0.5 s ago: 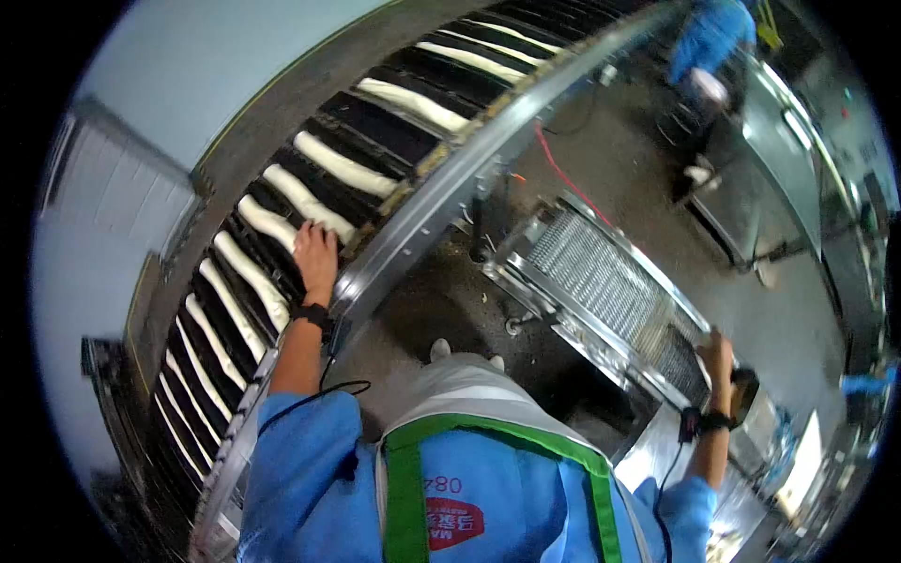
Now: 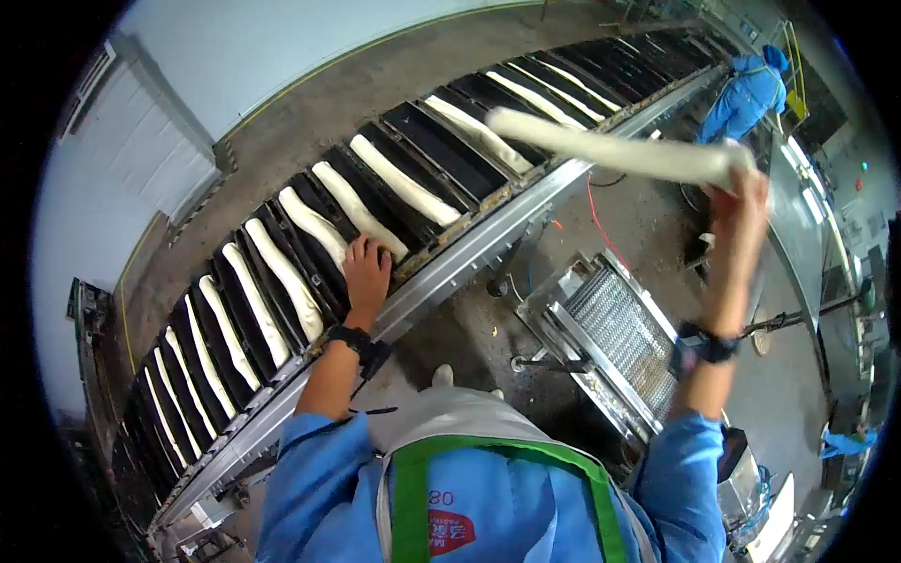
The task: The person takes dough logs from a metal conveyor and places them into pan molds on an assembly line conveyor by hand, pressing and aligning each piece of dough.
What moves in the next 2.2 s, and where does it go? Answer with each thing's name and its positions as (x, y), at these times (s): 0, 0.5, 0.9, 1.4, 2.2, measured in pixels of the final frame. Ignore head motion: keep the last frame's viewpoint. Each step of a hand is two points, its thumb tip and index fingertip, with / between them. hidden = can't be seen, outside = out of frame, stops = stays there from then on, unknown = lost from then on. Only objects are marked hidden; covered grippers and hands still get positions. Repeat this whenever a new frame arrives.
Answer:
long white dough log: (622, 152) (388, 165) (388, 165) (421, 168) (447, 141)
long white dough log: hidden hidden hidden (696, 429) (747, 305)
left hand: (385, 254)/(378, 245) (383, 266)/(378, 257) (427, 247)/(424, 226) (452, 220)/(458, 198) (463, 199)/(464, 181)
right hand: (737, 170)/(732, 163) (563, 268)/(559, 264) (622, 335)/(625, 332) (657, 411)/(676, 396) (768, 301)/(773, 293)

